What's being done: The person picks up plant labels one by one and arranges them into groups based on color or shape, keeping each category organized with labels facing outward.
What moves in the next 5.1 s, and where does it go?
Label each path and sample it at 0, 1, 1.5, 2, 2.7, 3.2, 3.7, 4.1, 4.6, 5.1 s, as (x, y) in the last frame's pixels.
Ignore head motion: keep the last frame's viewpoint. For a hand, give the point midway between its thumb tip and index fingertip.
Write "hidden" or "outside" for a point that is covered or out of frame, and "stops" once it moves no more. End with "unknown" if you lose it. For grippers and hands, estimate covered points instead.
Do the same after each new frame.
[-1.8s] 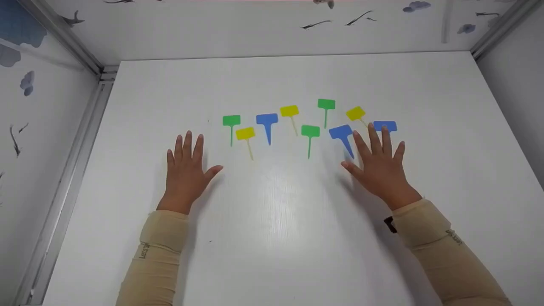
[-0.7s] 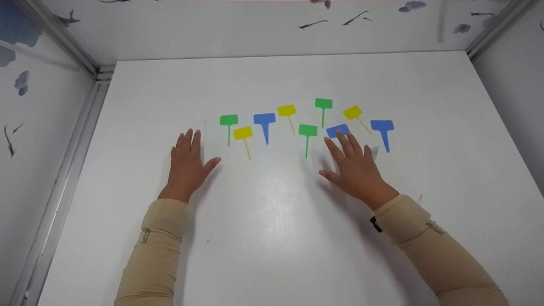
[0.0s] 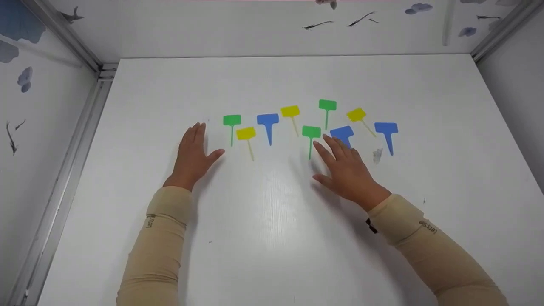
left hand: (219, 139) (224, 130) (226, 128) (230, 129) (234, 129) stops
right hand: (319, 161) (300, 162) (294, 163) (294, 164) (293, 166) stops

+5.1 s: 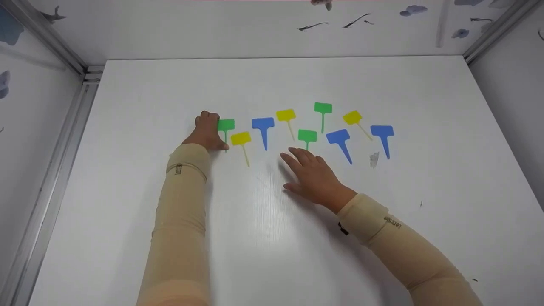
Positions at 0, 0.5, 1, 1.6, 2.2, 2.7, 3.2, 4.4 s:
green T-shaped plant label: (226, 128) (225, 128) (223, 127) (221, 128) (221, 129) (219, 129) (211, 133) (208, 157)
left hand: (229, 133) (228, 134) (228, 133) (226, 133) (226, 132) (224, 132) (215, 135) (210, 156)

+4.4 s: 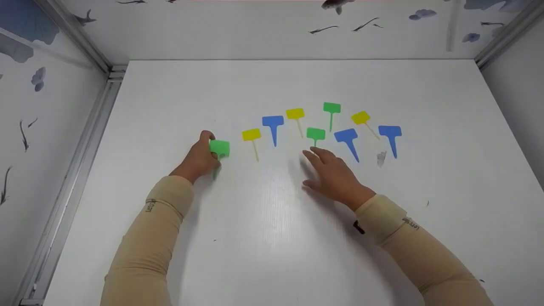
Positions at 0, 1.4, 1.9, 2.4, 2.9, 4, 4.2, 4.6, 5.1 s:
green T-shaped plant label: (219, 150) (210, 165) stops
left hand: (221, 151) (214, 166) stops

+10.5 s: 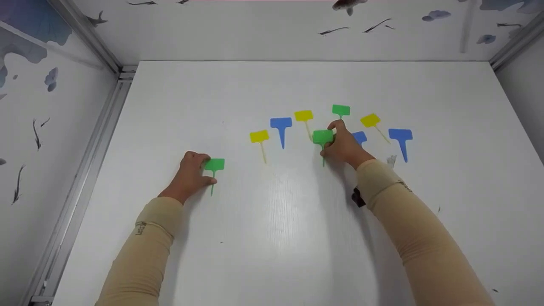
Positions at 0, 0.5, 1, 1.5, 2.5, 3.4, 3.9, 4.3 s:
green T-shaped plant label: (323, 139) (324, 140) (315, 142) (304, 144) (277, 155) (261, 161) (260, 160) (257, 159)
right hand: (329, 141) (330, 142) (322, 144) (311, 145) (284, 156) (268, 162) (266, 161) (263, 160)

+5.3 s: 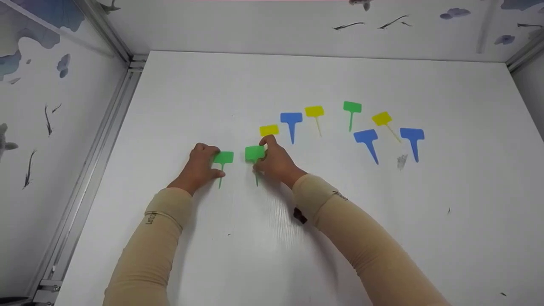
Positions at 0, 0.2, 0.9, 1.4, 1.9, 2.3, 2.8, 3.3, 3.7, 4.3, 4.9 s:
green T-shaped plant label: (255, 156) (254, 157) (248, 159) (246, 159) (246, 160) (247, 161) (245, 161) (244, 160) stops
right hand: (262, 156) (261, 157) (256, 159) (254, 160) (253, 162) (254, 163) (253, 163) (251, 163) stops

